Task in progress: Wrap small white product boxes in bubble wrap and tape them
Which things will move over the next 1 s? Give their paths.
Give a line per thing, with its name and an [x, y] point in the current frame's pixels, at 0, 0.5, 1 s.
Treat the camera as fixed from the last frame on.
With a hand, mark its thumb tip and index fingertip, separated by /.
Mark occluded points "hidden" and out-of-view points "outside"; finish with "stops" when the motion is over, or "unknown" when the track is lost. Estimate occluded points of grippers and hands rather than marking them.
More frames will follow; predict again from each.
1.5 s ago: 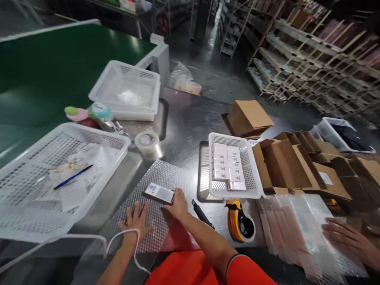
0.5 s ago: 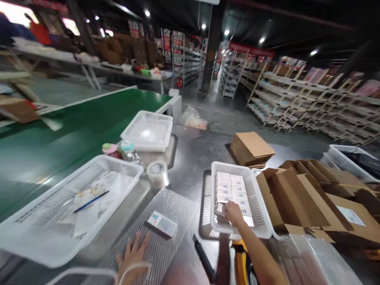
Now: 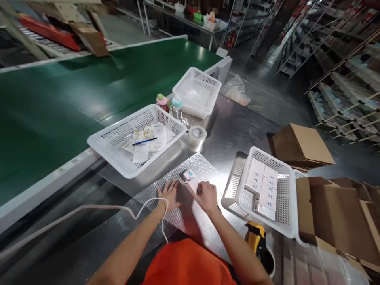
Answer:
left hand: [178, 204]/[179, 182] [175, 200]/[178, 185] [188, 184]/[184, 189]
right hand: [194, 189]/[199, 189] [186, 187]/[192, 177] [208, 172]/[210, 167]

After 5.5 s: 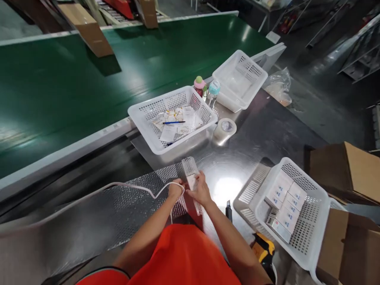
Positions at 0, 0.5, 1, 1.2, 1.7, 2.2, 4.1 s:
small white product box: [192, 173] [195, 174] [212, 171] [214, 177] [214, 177] [214, 177] hidden
long bubble wrap sheet: [163, 190] [158, 196] [175, 193] [176, 190] [172, 190] [161, 192] hidden
black utility knife: [229, 213] [229, 213] [230, 219] [231, 221] [217, 198] [190, 172] [233, 227]
left hand: [186, 185]/[183, 186] [174, 185]/[177, 179] [187, 191]/[190, 176] [188, 189]/[192, 172] [183, 181]/[185, 167] [181, 180]/[187, 166] [207, 174]/[204, 170]
right hand: [186, 191]/[192, 175] [191, 183]/[190, 171] [210, 181]/[216, 169] [232, 209]/[235, 201] [218, 205]/[216, 197] [195, 181]/[194, 178] [206, 191]/[206, 179]

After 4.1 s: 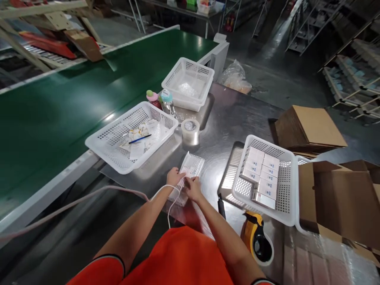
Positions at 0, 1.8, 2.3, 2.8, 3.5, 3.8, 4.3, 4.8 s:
bubble wrap bundle: [187, 176] [182, 178] [180, 175] [176, 179] [178, 177] [181, 176] [183, 181] [187, 178]
yellow tape dispenser: [257, 238] [207, 173] hidden hidden [182, 194] [183, 195] [183, 213] [185, 197]
left hand: [184, 173]/[181, 171] [180, 184]/[185, 174] [180, 180]/[186, 172] [180, 184]/[185, 173] [175, 184]/[178, 166] [176, 189]/[183, 170] stops
right hand: [185, 189]/[184, 179] [205, 170]/[210, 169] unknown

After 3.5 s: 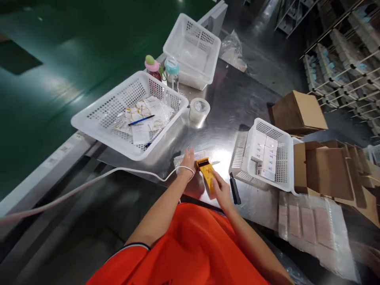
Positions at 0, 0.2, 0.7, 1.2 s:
yellow tape dispenser: [207, 176] [210, 177] [217, 193] [215, 180]
right hand: [211, 176]/[209, 169] [213, 181]/[210, 174] [217, 197]/[213, 188] [215, 175]/[211, 172]

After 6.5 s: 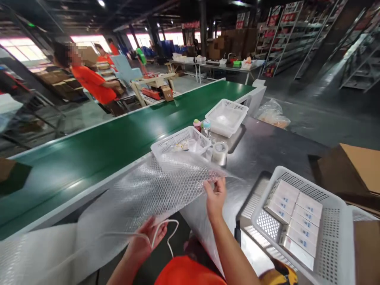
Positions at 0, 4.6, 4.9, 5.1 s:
long bubble wrap sheet: [160, 194] [205, 196] stops
left hand: [152, 216]/[158, 217] [206, 209]/[204, 199] [208, 208]/[206, 199] [209, 207]/[206, 199]
right hand: [202, 180]/[205, 182] [379, 275]/[378, 282] outside outside

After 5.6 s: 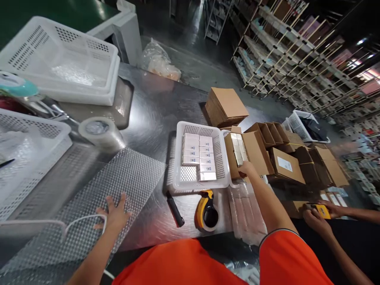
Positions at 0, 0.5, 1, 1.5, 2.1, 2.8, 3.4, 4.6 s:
small white product box: hidden [244, 173] [257, 164] [228, 179] [183, 201] [180, 199] [125, 186] [117, 182]
long bubble wrap sheet: [116, 202] [115, 199] [115, 196] [112, 197] [111, 199] [112, 197] [103, 205] [100, 208]
left hand: [128, 207]/[121, 194] [128, 205]/[122, 195] [125, 204]/[122, 194] [127, 208]/[122, 194] [127, 207]/[123, 193] [128, 207]/[122, 193] [109, 213]/[116, 198] [109, 218]/[113, 198]
right hand: [238, 169]/[241, 167] [245, 170]/[245, 170] [273, 165]/[274, 161] unknown

